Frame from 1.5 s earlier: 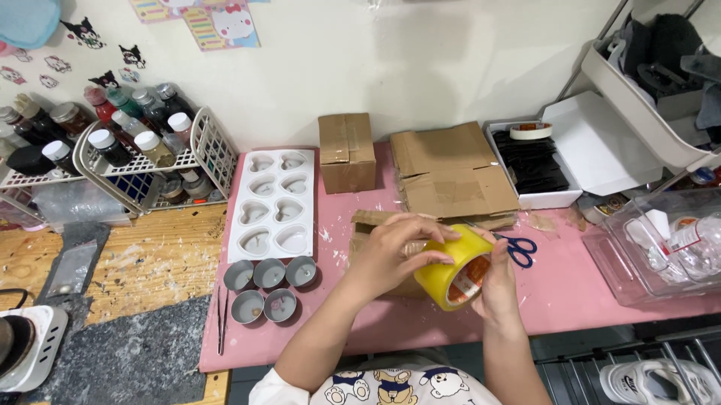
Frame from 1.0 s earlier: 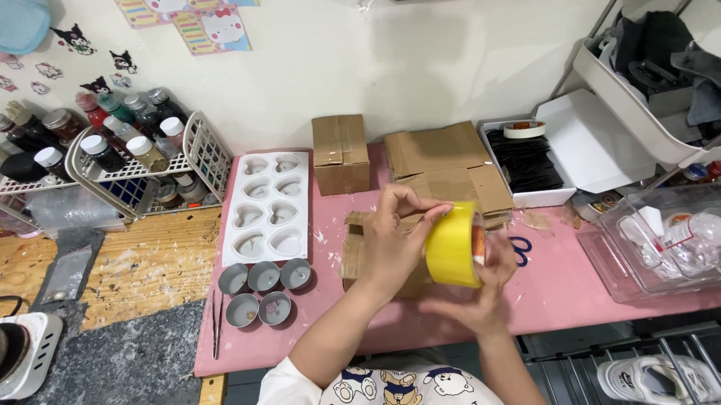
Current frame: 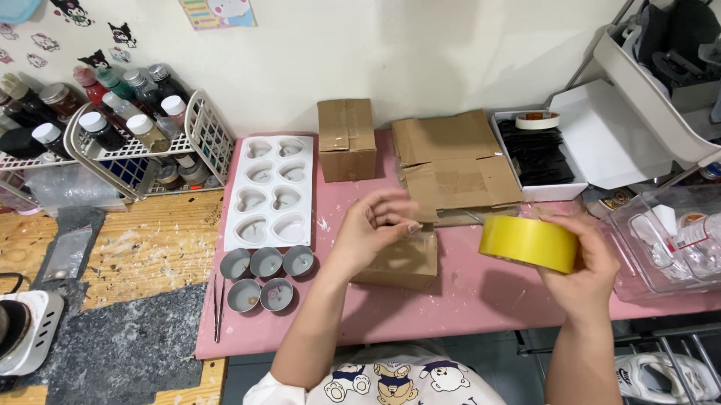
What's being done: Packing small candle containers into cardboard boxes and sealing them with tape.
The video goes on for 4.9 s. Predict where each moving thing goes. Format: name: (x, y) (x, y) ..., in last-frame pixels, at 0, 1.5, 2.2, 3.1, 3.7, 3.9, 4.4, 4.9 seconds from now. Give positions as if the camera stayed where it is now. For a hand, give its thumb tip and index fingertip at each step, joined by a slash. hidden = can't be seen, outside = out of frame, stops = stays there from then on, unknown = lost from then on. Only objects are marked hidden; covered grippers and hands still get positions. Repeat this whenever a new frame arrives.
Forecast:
yellowish packing tape roll: (528, 243) (456, 255) (476, 255) (474, 227) (475, 229) (474, 230) (472, 231) (465, 237)
small brown cardboard box: (400, 254) (382, 238) (389, 242) (398, 242) (401, 243) (400, 241) (404, 242) (395, 244)
left hand: (407, 228)/(406, 197) (365, 219)/(355, 217) (383, 221)/(379, 216) (388, 223)/(379, 220) (390, 232)/(381, 230) (391, 233)/(383, 228) (391, 237)/(399, 205) (428, 240)/(416, 204)
right hand: (535, 245)/(556, 217) (460, 239)/(443, 226) (486, 248)/(466, 223) (487, 239)/(473, 208) (488, 244)/(474, 211) (488, 245)/(472, 212) (486, 248)/(475, 216) (473, 253)/(468, 216)

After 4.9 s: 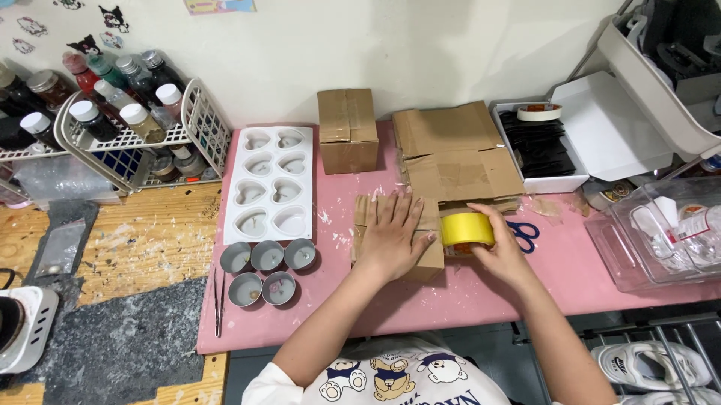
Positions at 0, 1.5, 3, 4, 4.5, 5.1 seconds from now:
yellowish packing tape roll: (467, 231) (467, 235) (467, 235) (498, 190) (495, 174) (497, 169)
blue-handled scissors: (516, 231) (519, 236) (446, 275) (460, 274) (491, 253) (490, 257)
left hand: (431, 235)/(418, 197) (414, 232)/(394, 197) (473, 213)/(452, 197) (495, 183)/(489, 187) (487, 161)/(488, 165) (487, 159)/(490, 162)
right hand: (474, 247)/(470, 210) (531, 252)/(540, 246) (456, 280)/(444, 310) (468, 282)/(458, 311) (500, 270)/(508, 258) (427, 251)/(434, 228)

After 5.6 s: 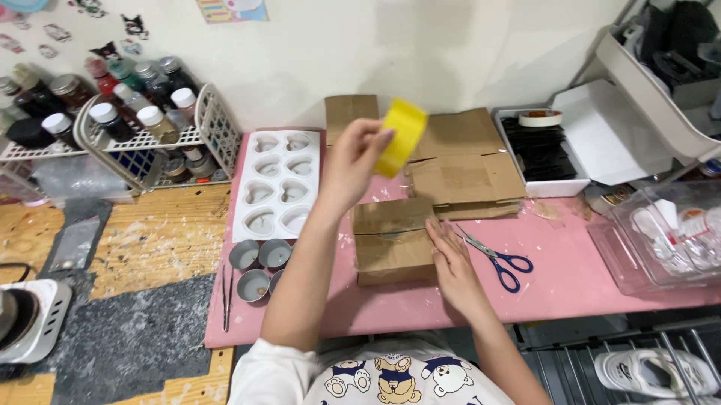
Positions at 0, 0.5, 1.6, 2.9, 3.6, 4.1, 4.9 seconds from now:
yellowish packing tape roll: (399, 138) (323, 208) (317, 221) (344, 230) (362, 217) (366, 223) (365, 216)
small brown cardboard box: (395, 240) (391, 242) (397, 238) (416, 259) (445, 261) (361, 112) (350, 92)
left hand: (388, 134)/(389, 131) (322, 209)/(315, 207) (314, 223)/(308, 217) (345, 233)/(338, 228) (374, 240)/(371, 229) (347, 189)/(336, 173) (386, 238)/(379, 225)
right hand: (437, 250)/(429, 223) (373, 274)/(368, 236) (346, 272)/(334, 256) (438, 299)/(446, 261) (484, 301)/(490, 260) (366, 137)/(380, 104) (341, 123)/(366, 80)

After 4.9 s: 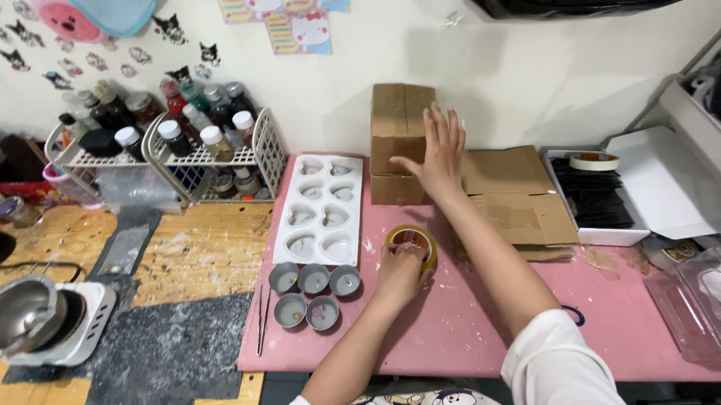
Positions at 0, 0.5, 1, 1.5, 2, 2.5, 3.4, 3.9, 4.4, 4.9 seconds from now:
yellowish packing tape roll: (410, 249) (442, 278) (584, 290) (603, 284) (614, 286) stops
foldable brown cardboard box: (513, 195) (513, 195) (513, 195) (513, 195) (518, 181) (527, 174) (466, 220) (458, 235) (450, 245) (444, 268)
left hand: (430, 273)/(422, 259) (456, 305)/(453, 294) (447, 268)/(450, 255) (451, 281)/(449, 273) (455, 293)/(455, 269) (481, 267)/(472, 229) (401, 222)/(387, 189) (418, 224)/(407, 196) (403, 216)/(406, 207) (406, 234)/(415, 226)
right hand: (395, 156)/(424, 116) (455, 270)/(460, 259) (616, 293)/(624, 290) (604, 275)/(630, 260) (523, 219)/(515, 199) (547, 213)/(542, 205) (504, 261)/(526, 227) (467, 269)/(485, 231) (486, 271)/(482, 258) (484, 313)/(479, 310)

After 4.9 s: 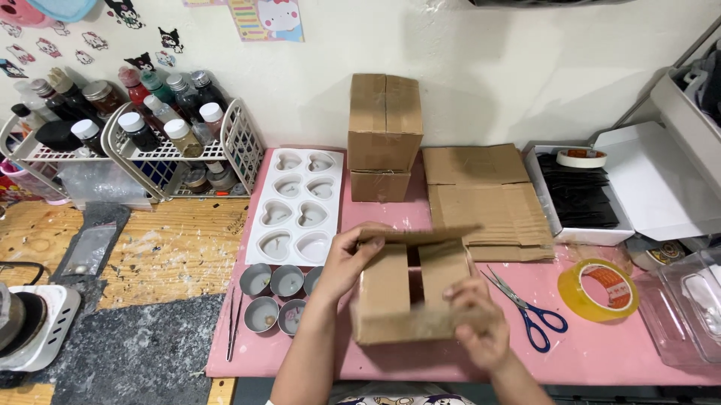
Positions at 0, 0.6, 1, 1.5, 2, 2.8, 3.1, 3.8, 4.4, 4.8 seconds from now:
foldable brown cardboard box: (417, 283) (430, 317) (422, 324) (431, 319) stops
left hand: (381, 244)/(391, 235) (401, 270)/(418, 258) (394, 279)/(412, 261) (401, 288)/(421, 273) (407, 296)/(420, 288) (413, 292)/(403, 264) (412, 291)/(408, 261) (397, 281)/(365, 246) (400, 288)/(372, 304) (402, 272)/(376, 280)
right hand: (459, 331)/(455, 326) (476, 332)/(471, 308) (455, 322)/(451, 313) (469, 320)/(469, 308) (473, 316)/(476, 317) (467, 319)/(460, 296) (428, 322)/(420, 288) (413, 330)/(413, 287) (411, 326)/(415, 291) (427, 287)/(430, 255)

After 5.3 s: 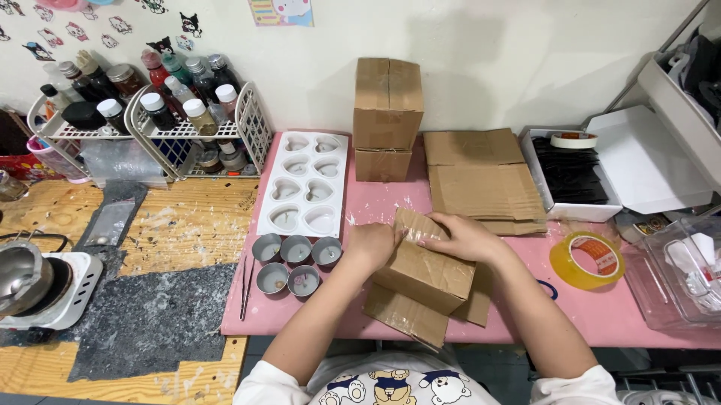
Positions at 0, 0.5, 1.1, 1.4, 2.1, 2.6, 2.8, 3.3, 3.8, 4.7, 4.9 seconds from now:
foldable brown cardboard box: (427, 271) (426, 272) (423, 270) (428, 260) (447, 226) (433, 241) (431, 244) (411, 248) (404, 243) (411, 236) (410, 233)
left hand: (403, 231)/(384, 244) (404, 232)/(383, 244) (398, 226)/(377, 245) (383, 225)/(371, 246) (373, 213)/(383, 205) (432, 270)/(434, 252) (424, 269)/(410, 247) (391, 310)/(372, 257) (397, 299)/(392, 273) (394, 293)/(399, 279) (393, 293)/(395, 279)
right hand: (421, 245)/(422, 222) (416, 242)/(418, 223) (439, 256)/(422, 216) (501, 254)/(506, 222) (473, 296)/(454, 273) (456, 263)/(443, 249) (447, 237)/(445, 202) (417, 200)/(432, 190) (401, 212)/(406, 191) (410, 268)/(410, 255) (407, 270)/(405, 258)

